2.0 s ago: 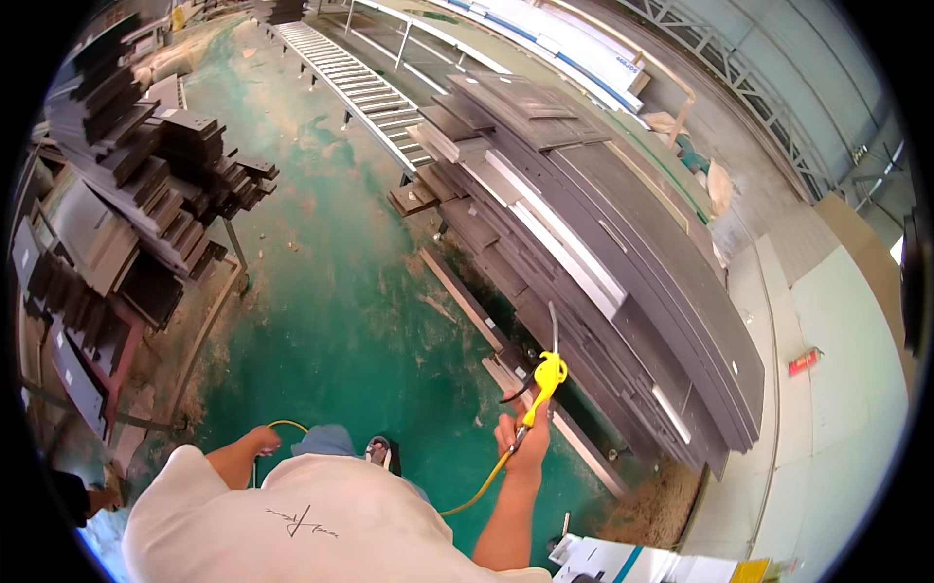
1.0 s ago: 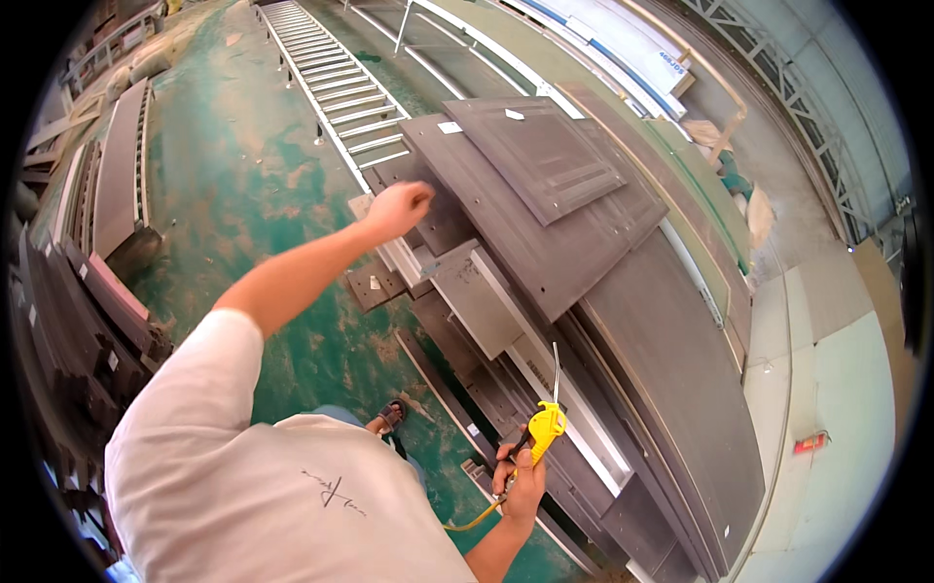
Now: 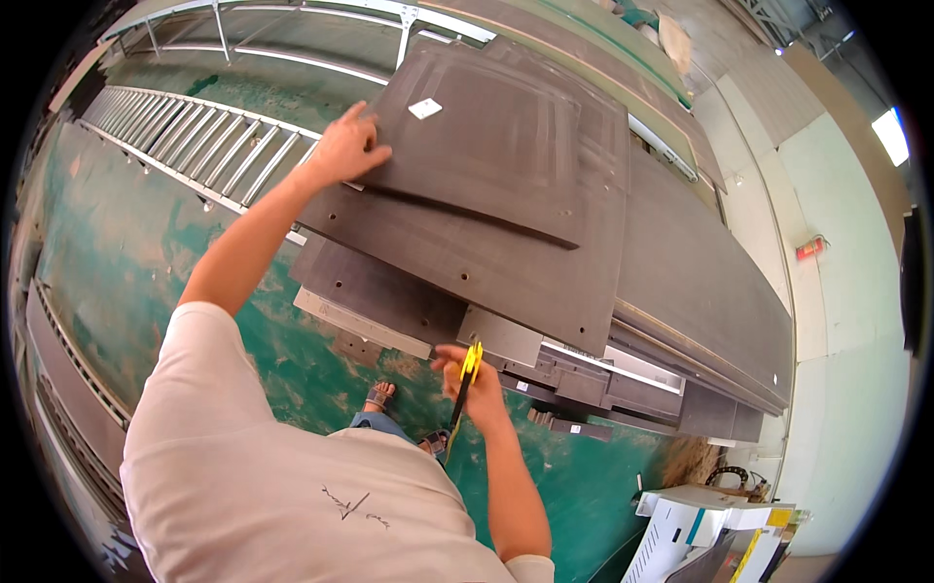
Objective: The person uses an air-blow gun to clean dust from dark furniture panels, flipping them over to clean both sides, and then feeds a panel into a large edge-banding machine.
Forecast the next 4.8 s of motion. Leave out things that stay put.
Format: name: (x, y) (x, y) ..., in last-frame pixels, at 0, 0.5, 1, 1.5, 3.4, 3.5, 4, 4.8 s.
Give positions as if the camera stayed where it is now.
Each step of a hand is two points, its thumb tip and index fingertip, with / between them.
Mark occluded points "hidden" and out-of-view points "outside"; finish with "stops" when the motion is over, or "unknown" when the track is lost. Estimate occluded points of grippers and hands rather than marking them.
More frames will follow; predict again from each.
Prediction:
yellow air-blow gun: (471, 364) (569, 397) (613, 562) outside outside outside outside outside
square dark panel with white label: (474, 138) (483, 230) (541, 397) (615, 523) (649, 580) (654, 580) (644, 576) (644, 579)
left hand: (383, 151)/(363, 149) (422, 279)/(421, 260) (469, 390)/(457, 387) (646, 499)/(630, 496) outside outside (671, 567)/(674, 560) (676, 567)/(677, 556)
right hand: (445, 361)/(439, 351) (534, 385)/(531, 382) (604, 551)/(593, 542) outside outside outside outside outside

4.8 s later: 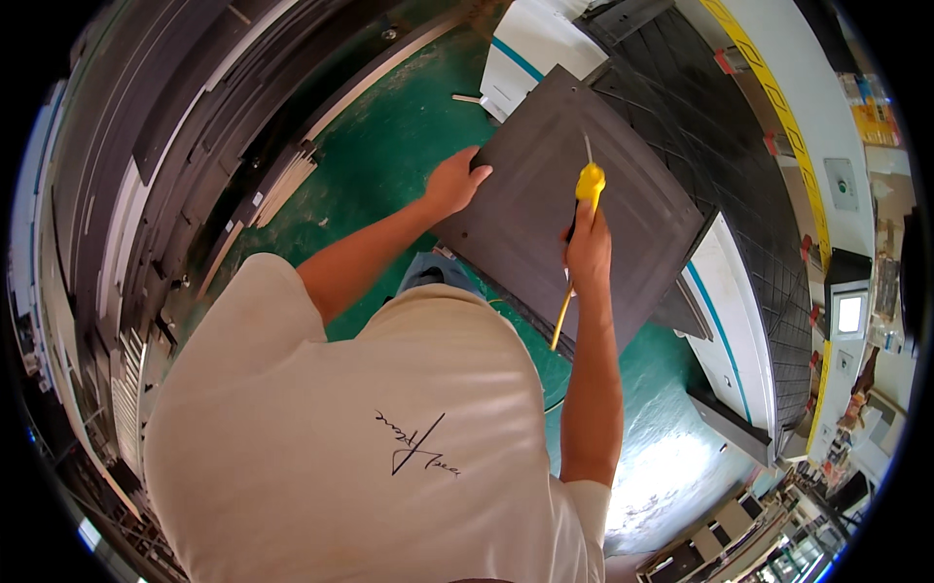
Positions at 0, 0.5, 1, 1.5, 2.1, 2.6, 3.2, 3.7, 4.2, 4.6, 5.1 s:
yellow air-blow gun: (590, 185) (649, 200) (607, 247) (634, 391) (599, 311) (569, 265) (682, 268) (782, 291) (778, 333) (715, 320) (665, 301)
square dark panel with white label: (569, 211) (568, 210) (581, 210) (577, 211) (683, 141) (670, 121) (686, 124) (685, 128) (682, 126) (683, 130) (683, 136)
left hand: (488, 170)/(474, 148) (486, 179)/(480, 142) (435, 244)/(484, 210) (438, 212)/(492, 203) (632, 62)/(663, 39) (763, 132)/(766, 86) (791, 111)/(762, 81) (790, 114)/(768, 84) (803, 136)/(765, 87) (805, 134)/(767, 86) (806, 141)/(771, 91)
right hand: (585, 203)/(572, 220) (641, 207)/(631, 211) (623, 271)/(610, 282) (615, 394)/(609, 382) (574, 354)/(612, 306) (581, 284)/(574, 271) (653, 272)/(640, 255) (764, 308)/(739, 294) (770, 348)/(751, 334) (709, 323)/(690, 317) (659, 303)/(645, 298)

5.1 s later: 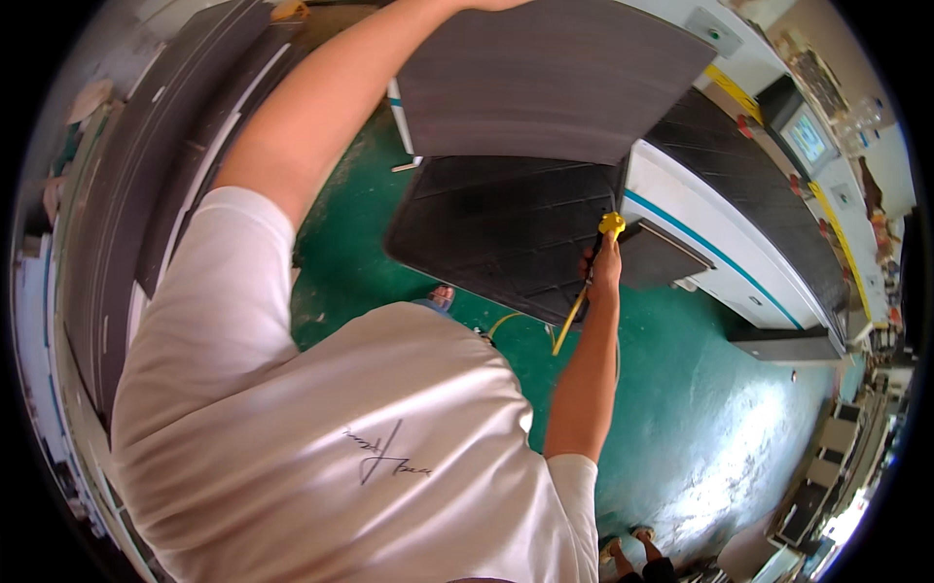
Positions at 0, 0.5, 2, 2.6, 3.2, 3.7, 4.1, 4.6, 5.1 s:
yellow air-blow gun: (611, 226) (504, 174) (602, 317) (325, 192) (374, 256) (377, 253) (382, 255) (374, 260) (361, 256)
square dark panel with white label: (540, 85) (528, 78) (508, 219) (518, 210) (518, 210) (510, 208) (504, 206) (525, 206) (515, 209)
small metal blade: hidden hidden hidden hidden hidden (674, 75) (510, 146) (465, 118) (657, 194)
left hand: outside outside (464, 317)/(486, 278) (352, 209)/(351, 213) (389, 264)/(368, 271) (388, 270)/(377, 275) (391, 274)/(379, 272) (393, 275)/(377, 276) (384, 271)/(372, 273)
right hand: (605, 230)/(593, 235) (508, 202)/(489, 208) (599, 333)/(584, 339) (552, 176)/(554, 168) (717, 17)/(725, 4) (699, 83)/(693, 84) (513, 135)/(509, 140) (466, 121)/(468, 120) (653, 195)/(654, 201)

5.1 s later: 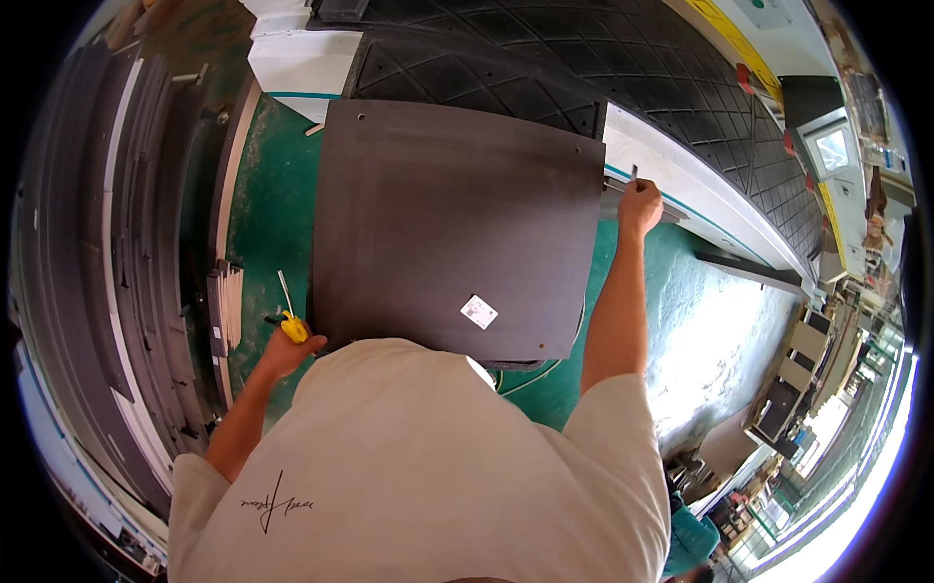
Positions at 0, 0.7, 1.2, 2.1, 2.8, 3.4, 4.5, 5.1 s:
yellow air-blow gun: (293, 329) (308, 330) (308, 332) (313, 329) (326, 406) (290, 326) (290, 320) (300, 302)
square dark panel with white label: (452, 229) (416, 233) (424, 239) (421, 249) (429, 262) (439, 245) (461, 249) (455, 253)
small metal blade: (635, 175) (375, 102) (345, 100) (349, 118) (358, 205) (371, 280) hidden (501, 266)
left hand: (322, 339)/(311, 343) (335, 339)/(323, 343) (334, 336)/(323, 345) (338, 333)/(328, 339) (340, 396)/(344, 397) (315, 332)/(307, 332) (323, 322)/(308, 333) (329, 317)/(310, 321)
right hand: (629, 179)/(631, 182) (378, 105)/(384, 104) (358, 105)/(356, 103) (351, 123)/(356, 120) (345, 207)/(347, 199) (371, 280)/(372, 276) (584, 268)/(580, 265) (517, 280)/(520, 281)

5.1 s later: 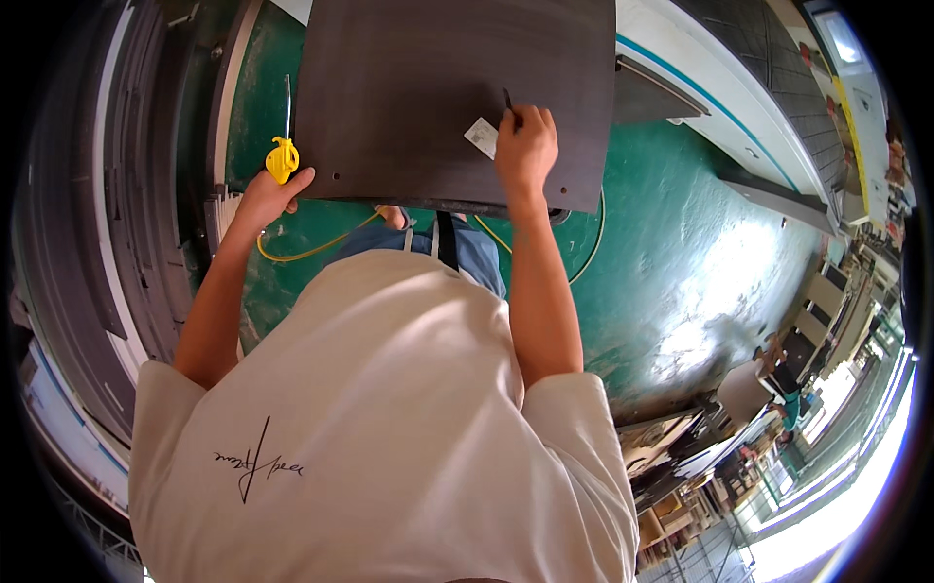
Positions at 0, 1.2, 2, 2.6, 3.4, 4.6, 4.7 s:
yellow air-blow gun: (282, 159) (217, 175) (217, 206) (236, 9) (176, 145) hidden hidden
square dark panel with white label: (455, 90) (450, 91) (450, 91) (439, 74) (448, 71) outside outside
small metal blade: (508, 101) hidden (645, 209) (546, 142) (595, 171) (779, 73) (772, 55)
left hand: (313, 171)/(293, 184) (235, 188)/(232, 200) (233, 218)/(207, 222) (247, 32)/(210, 56) (188, 143)/(196, 175) unknown
right hand: (528, 115)/(531, 118) (267, 218)/(265, 215) (638, 216)/(638, 219) (543, 148)/(544, 139) (582, 176)/(588, 171) (795, 86)/(788, 72) (780, 58)/(774, 48)

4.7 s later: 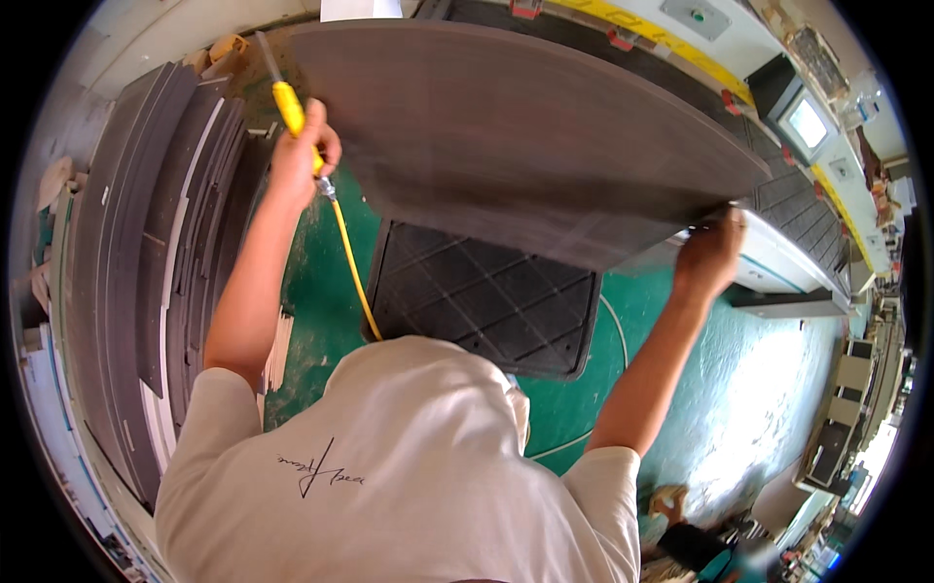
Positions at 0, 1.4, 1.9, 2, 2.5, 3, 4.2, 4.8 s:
yellow air-blow gun: (289, 108) (300, 329) (321, 333) (317, 334) (318, 383) (317, 379) (358, 286) (348, 286)
square dark panel with white label: (511, 138) (507, 243) (482, 236) (482, 236) (482, 236) (482, 236) (505, 259) (515, 242)
small metal blade: (727, 210) (635, 168) (453, 123) (418, 115) (415, 133) hidden (643, 358) (640, 240)
left hand: (317, 106)/(325, 149) (312, 342)/(309, 347) (338, 340)/(339, 344) (334, 340)/(336, 343) (336, 384)/(339, 390) (334, 383)/(338, 385) (386, 297)/(362, 300) (378, 308)/(356, 308)
right hand: (732, 211)/(729, 202) (635, 171)/(639, 171) (447, 125)/(454, 125) (419, 117)/(424, 119) (417, 133)/(421, 130) (391, 315)/(390, 315) (636, 365)/(638, 363) (617, 216)/(614, 210)

